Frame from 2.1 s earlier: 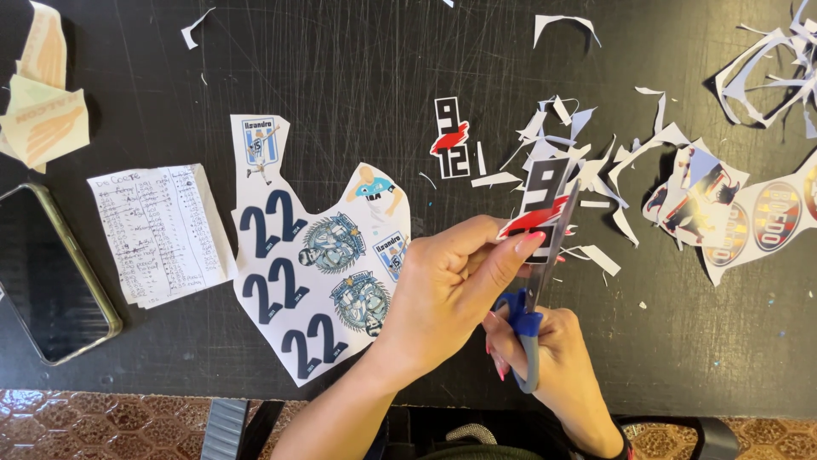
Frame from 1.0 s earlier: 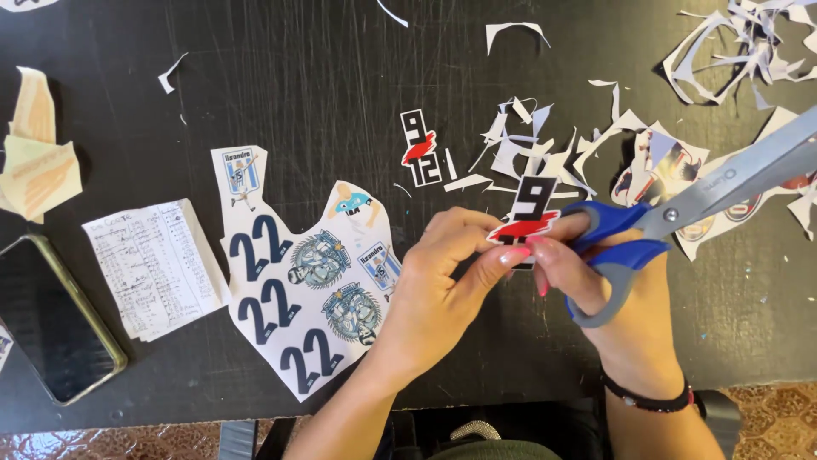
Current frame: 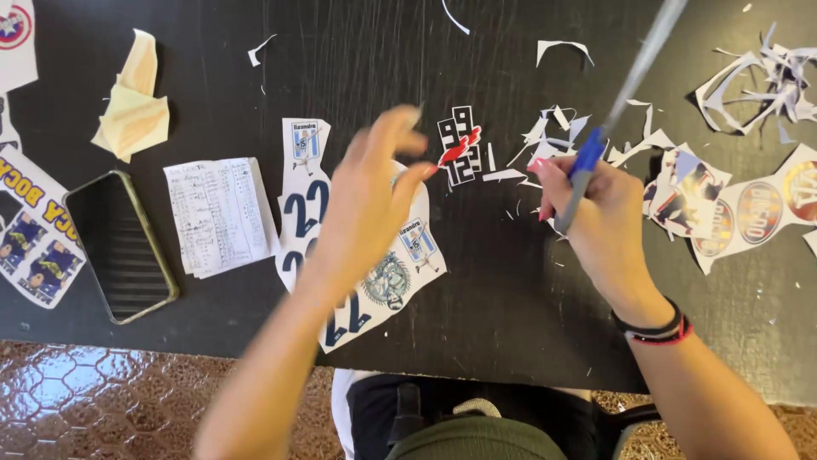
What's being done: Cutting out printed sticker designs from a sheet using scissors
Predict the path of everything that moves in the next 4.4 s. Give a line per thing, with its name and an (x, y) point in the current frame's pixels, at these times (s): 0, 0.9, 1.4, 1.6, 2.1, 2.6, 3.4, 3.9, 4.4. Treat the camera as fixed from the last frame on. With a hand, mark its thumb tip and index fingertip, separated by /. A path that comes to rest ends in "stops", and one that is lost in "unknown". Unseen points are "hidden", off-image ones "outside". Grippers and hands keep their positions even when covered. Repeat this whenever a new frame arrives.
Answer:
blue and grey scissors: (603, 130) (630, 207) outside outside outside outside (733, 201) (705, 147) outside
black and red 9/12 sticker: (467, 139) (499, 115) (715, 85) outside outside outside hidden hidden hidden
black and red 9/12 sticker: (451, 153) (484, 124) (707, 87) outside outside hidden hidden hidden hidden
paper with crow mascot sticker: (668, 201) (668, 201) (668, 201) (668, 201) (668, 201) (668, 201) (668, 201) (648, 190) (733, 85)
paper with second crow mascot sticker: (693, 192) (693, 192) (693, 192) (693, 192) (693, 192) (693, 192) (693, 192) (673, 180) outside
left hand: (430, 168)/(418, 114) (488, 124)/(487, 69) (499, 184)/(489, 143) (483, 183)/(474, 159) (482, 184)/(474, 165) (475, 196)/(464, 175) (423, 216)/(414, 189) (249, 256)/(232, 246) (373, 264)/(368, 239)
right hand: (531, 168)/(528, 185) (544, 198)/(549, 168) (771, 123)/(750, 115) outside outside outside (721, 217)/(759, 186) (669, 208)/(707, 151) (779, 147)/(810, 149)

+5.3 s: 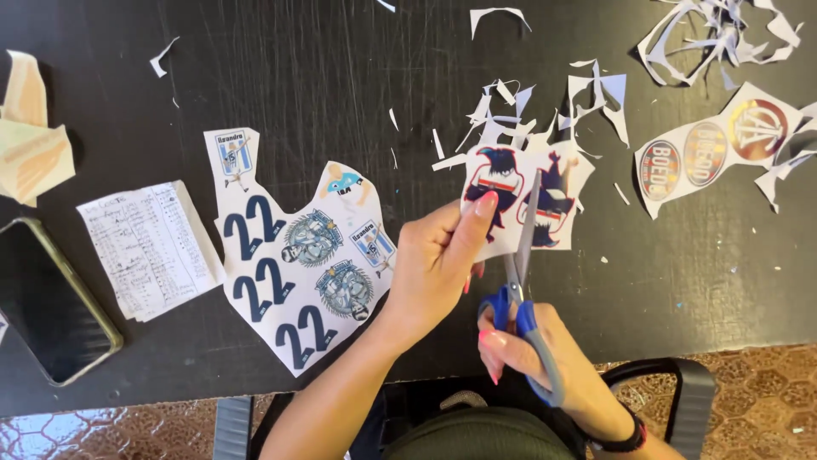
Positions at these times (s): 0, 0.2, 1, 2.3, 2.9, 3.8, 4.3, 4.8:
blue and grey scissors: (517, 289) (519, 283) (522, 279) (538, 270) (525, 255) (577, 252) (520, 292) (523, 293)
paper with crow mascot sticker: (495, 189) (497, 194) (509, 194) (522, 209) (472, 176) (504, 198) stops
paper with second crow mascot sticker: (555, 198) (557, 198) (570, 191) (544, 175) stops
left hand: (487, 204)/(470, 256) (491, 210)/(463, 260) (491, 211)/(480, 253) (509, 223)/(488, 275) (469, 192)/(484, 221) (490, 209)/(469, 250) (491, 218)/(478, 256) (493, 222)/(485, 255)
right hand: (485, 334)/(497, 364) (481, 326)/(503, 362) (476, 320)/(492, 343) (485, 304)/(494, 326) (512, 293)/(499, 337) (564, 288)/(521, 309) (482, 338)/(499, 373) (476, 324)/(497, 360)

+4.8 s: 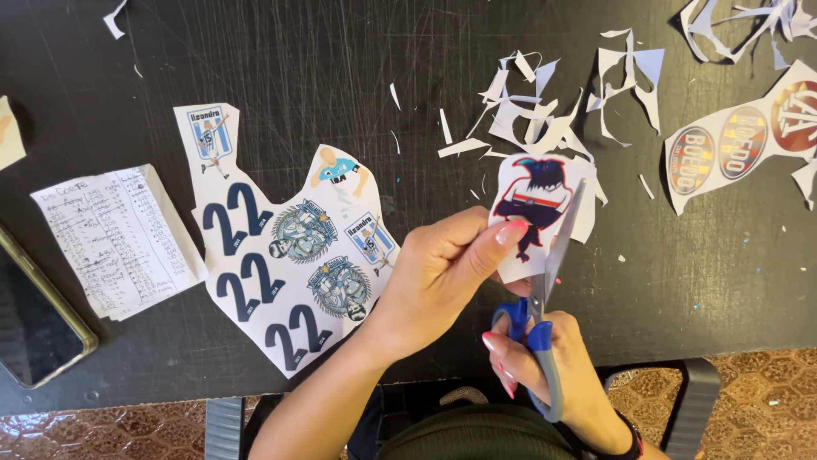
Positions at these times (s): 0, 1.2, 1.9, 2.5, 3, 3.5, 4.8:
blue and grey scissors: (537, 302) (546, 303) (555, 297) (563, 298) (550, 295) (554, 296) (567, 280)
paper with crow mascot sticker: (534, 208) (562, 211) (575, 218) (578, 221) (542, 233) (544, 235) (553, 237)
left hand: (516, 235)/(503, 269) (513, 246)/(503, 282) (533, 258)/(515, 289) (536, 262)/(540, 300) (516, 240)/(484, 274) (521, 243)/(499, 283) (532, 247)/(503, 292)
right hand: (485, 335)/(507, 372) (496, 340)/(533, 382) (499, 343)/(518, 368) (499, 331)/(523, 369) (507, 356)/(512, 369) (503, 347)/(506, 347) (484, 321)/(503, 310)

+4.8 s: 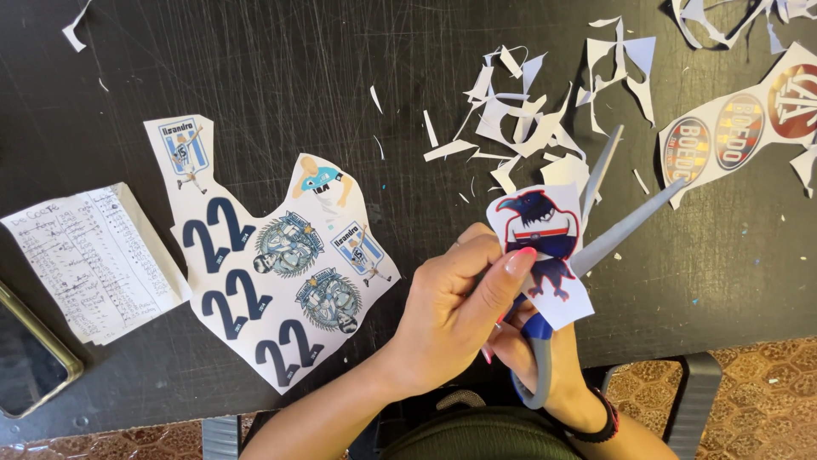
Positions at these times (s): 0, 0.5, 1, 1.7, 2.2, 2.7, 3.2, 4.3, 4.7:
blue and grey scissors: (560, 284) (563, 283) (566, 288) (580, 281) (566, 286) (565, 290) (568, 293) (550, 301) (547, 308)
paper with crow mascot sticker: (543, 247) (543, 248) (540, 251) (533, 249) (538, 252) (539, 256) (540, 260) (518, 249) (506, 251)
left hand: (520, 259)/(493, 305) (519, 261)/(490, 309) (517, 262)/(502, 308) (513, 262)/(505, 298) (515, 258)/(503, 292) (517, 265)/(518, 293) (515, 271)/(527, 286) (484, 250)/(489, 278) (472, 244)/(491, 262)
right hand: (476, 329)/(496, 316) (486, 321)/(499, 308) (498, 315)/(503, 296) (508, 319)/(536, 358) (501, 321)/(523, 358) (499, 316)/(528, 359) (502, 318)/(533, 357) (496, 330)/(528, 365) (495, 339)/(539, 376)

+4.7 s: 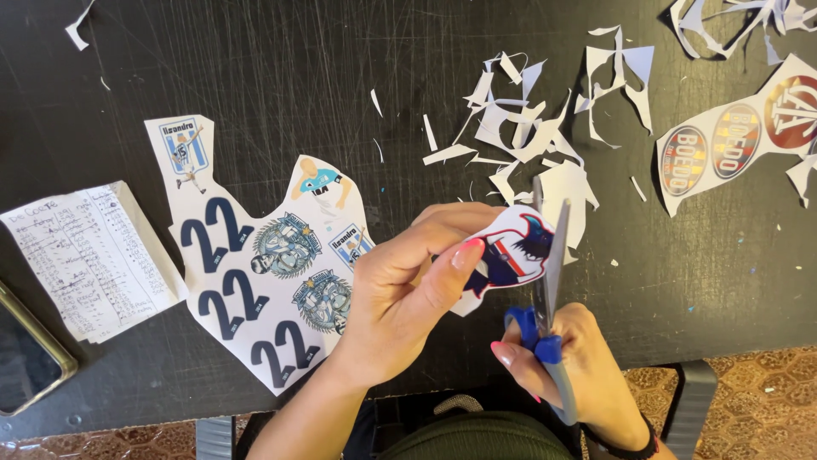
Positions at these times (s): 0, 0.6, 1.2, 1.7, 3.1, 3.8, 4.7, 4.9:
blue and grey scissors: (544, 314) (527, 313) (533, 304) (542, 306) (552, 305) (550, 296) (559, 301) (549, 305)
paper with crow mascot sticker: (503, 257) (474, 256) (497, 258) (506, 266) (519, 284) (515, 294) (523, 285) (511, 271)
left hand: (470, 250)/(488, 268) (482, 256)/(483, 260) (499, 260)/(481, 300) (509, 266)/(477, 310) (512, 276)/(506, 321) (508, 261)/(525, 280) (510, 262)/(504, 279) (503, 257)/(512, 260)
right hand: (491, 344)/(535, 381) (484, 355)/(526, 381) (489, 362)/(512, 374) (486, 359)/(502, 363) (490, 331)/(484, 364) (486, 338)/(508, 347) (496, 341)/(527, 351) (489, 344)/(523, 370)

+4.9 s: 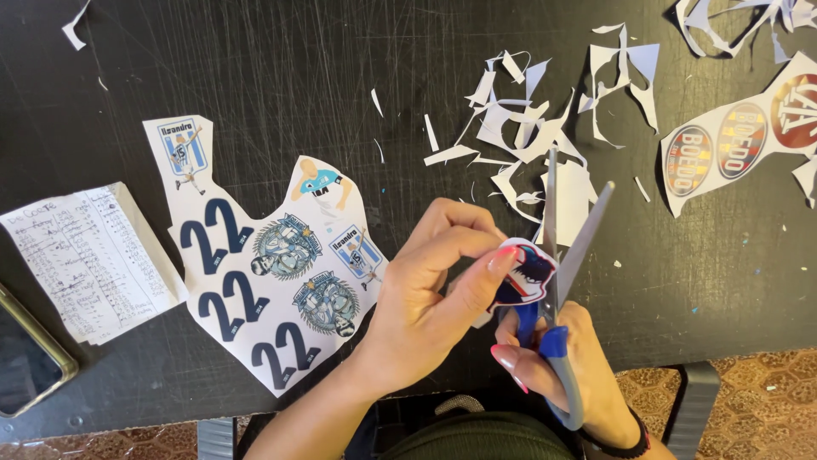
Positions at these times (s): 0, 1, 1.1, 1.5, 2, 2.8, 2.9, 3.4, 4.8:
blue and grey scissors: (551, 308) (542, 319) (541, 319) (540, 324) (538, 328) (530, 296) (532, 293) (539, 296) (542, 300)
paper with crow mascot sticker: (513, 276) (489, 279) (488, 279) (483, 282) (475, 287) (471, 248) (472, 251) (477, 253) (486, 262)
left hand: (505, 262)/(515, 264) (501, 268)/(483, 265) (501, 270)/(481, 265) (498, 274)/(476, 269) (492, 272)/(472, 271) (496, 255)/(513, 259) (496, 258)/(517, 252) (502, 262)/(527, 256) (512, 273)/(533, 258)
right hand: (491, 348)/(525, 373) (494, 354)/(526, 382) (494, 354)/(528, 384) (494, 357)/(539, 389) (491, 362)/(532, 390) (473, 340)/(504, 366) (474, 332)/(513, 359) (482, 326)/(509, 364) (473, 341)/(499, 374)

